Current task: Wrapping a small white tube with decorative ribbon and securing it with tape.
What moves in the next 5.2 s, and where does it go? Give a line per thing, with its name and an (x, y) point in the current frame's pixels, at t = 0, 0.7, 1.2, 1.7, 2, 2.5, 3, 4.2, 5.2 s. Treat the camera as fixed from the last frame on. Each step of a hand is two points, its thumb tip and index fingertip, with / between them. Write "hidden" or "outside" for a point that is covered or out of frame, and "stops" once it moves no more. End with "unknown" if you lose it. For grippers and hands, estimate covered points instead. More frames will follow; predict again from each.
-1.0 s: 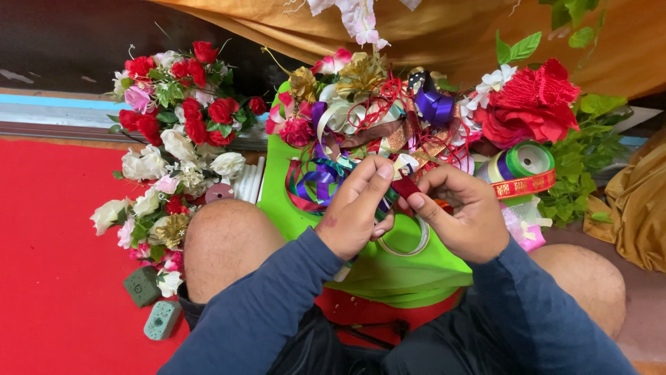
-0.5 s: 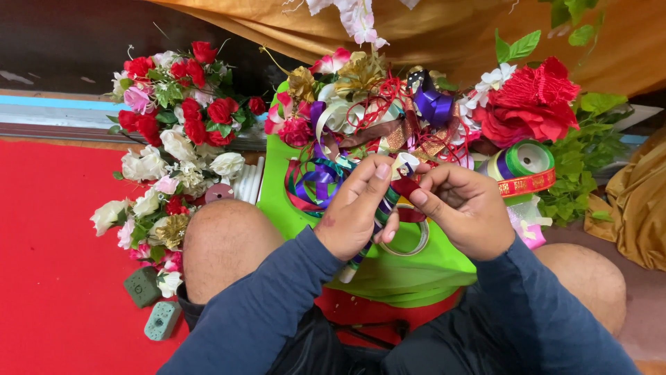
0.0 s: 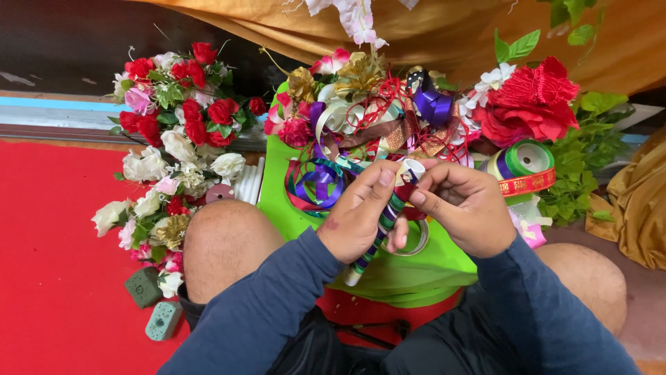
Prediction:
white tube wrapped in green and purple ribbon: (385, 221) (400, 184) (394, 191) (391, 195) (389, 200) (389, 207) (391, 209) (385, 207) (388, 216)
dark red satin ribbon: (407, 194) (413, 170) (413, 173) (409, 177) (409, 176) (410, 182) (408, 184) (408, 182) (405, 190)
left hand: (390, 170)/(419, 171) (396, 177)/(404, 181) (389, 169)/(404, 189) (384, 168)/(401, 182) (384, 170)/(401, 181) (390, 176)/(402, 190) (392, 174)/(412, 194) (384, 177)/(406, 176) (390, 173)/(416, 189)
right hand: (412, 188)/(417, 186) (419, 179)/(417, 173) (424, 177)/(425, 183) (413, 190)/(418, 198) (414, 188)/(418, 198) (408, 191)/(413, 201) (398, 198)/(406, 214) (420, 183)/(429, 195) (414, 194)/(420, 207)

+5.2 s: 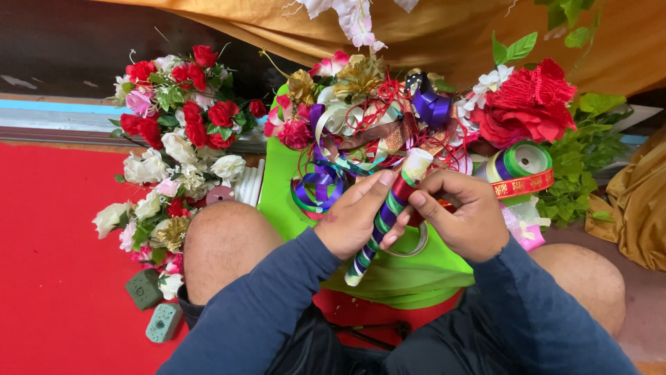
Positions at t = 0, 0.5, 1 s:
white tube wrapped in green and purple ribbon: (387, 217) (367, 180) (378, 185)
dark red satin ribbon: (404, 191) (424, 178) (416, 199)
left hand: (389, 174)/(414, 190) (387, 180)/(373, 162) (399, 184)/(395, 154)
right hand: (412, 195)/(419, 208) (446, 187)/(435, 190) (451, 188)/(438, 162)

